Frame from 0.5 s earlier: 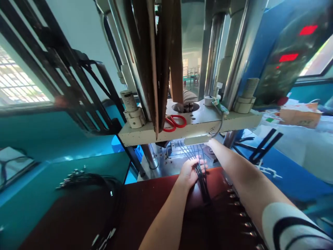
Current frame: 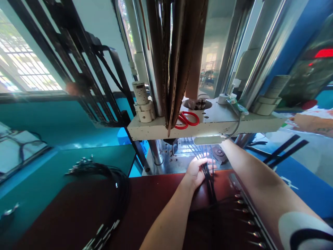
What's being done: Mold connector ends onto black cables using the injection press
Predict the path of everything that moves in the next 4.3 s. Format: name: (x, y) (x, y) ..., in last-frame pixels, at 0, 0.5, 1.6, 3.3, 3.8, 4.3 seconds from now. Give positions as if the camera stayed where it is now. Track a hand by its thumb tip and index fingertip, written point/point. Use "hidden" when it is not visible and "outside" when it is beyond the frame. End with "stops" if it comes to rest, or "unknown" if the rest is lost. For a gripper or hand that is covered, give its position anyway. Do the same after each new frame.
metal fixture bar: (250, 210) (250, 210) (250, 210) hidden hidden (260, 226)
metal fixture bar with white plastic runner: hidden (203, 145) (215, 154) (254, 194) stops
bundle of black cables: (209, 182) (216, 187) (220, 216) outside (37, 236) outside
bundle of black cables: (221, 219) (221, 219) (221, 219) hidden hidden (214, 228)
left hand: (209, 160)/(208, 155) (213, 157)/(222, 156) (252, 247)/(230, 249) unknown

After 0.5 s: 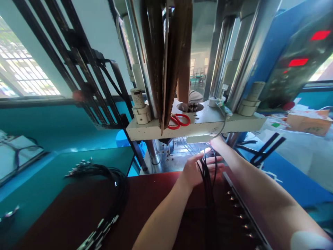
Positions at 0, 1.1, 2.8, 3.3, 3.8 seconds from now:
metal fixture bar: (243, 208) (243, 208) hidden hidden (252, 219)
metal fixture bar with white plastic runner: (198, 144) (209, 152) (243, 188) stops
bundle of black cables: (207, 181) (210, 206) outside (38, 235) (0, 240)
bundle of black cables: (217, 217) (217, 217) hidden hidden (209, 224)
left hand: (204, 154)/(213, 153) (234, 227)/(217, 233) outside (38, 204)/(16, 205) (135, 223)/(143, 190)
right hand: (204, 128)/(202, 130) (242, 150)/(242, 156) unknown

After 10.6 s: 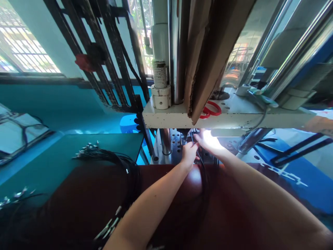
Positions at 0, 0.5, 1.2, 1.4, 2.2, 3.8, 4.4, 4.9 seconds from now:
bundle of black cables: (204, 177) (205, 178) (207, 178) (206, 178) (207, 173) (208, 176) (206, 175) (210, 172)
left hand: (199, 144)/(200, 147) (198, 146)/(198, 147) (198, 145)/(197, 148) (197, 145)/(197, 147) (198, 146)/(198, 148) (201, 143)/(201, 149) (195, 145)/(195, 146) (197, 150)/(199, 153)

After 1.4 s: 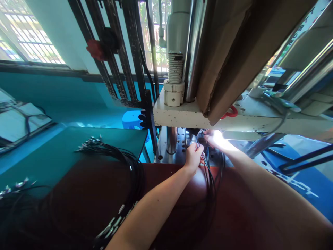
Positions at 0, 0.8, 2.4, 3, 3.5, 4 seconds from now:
bundle of black cables: (211, 181) (213, 176) (213, 179) (212, 178) (216, 175) (213, 173)

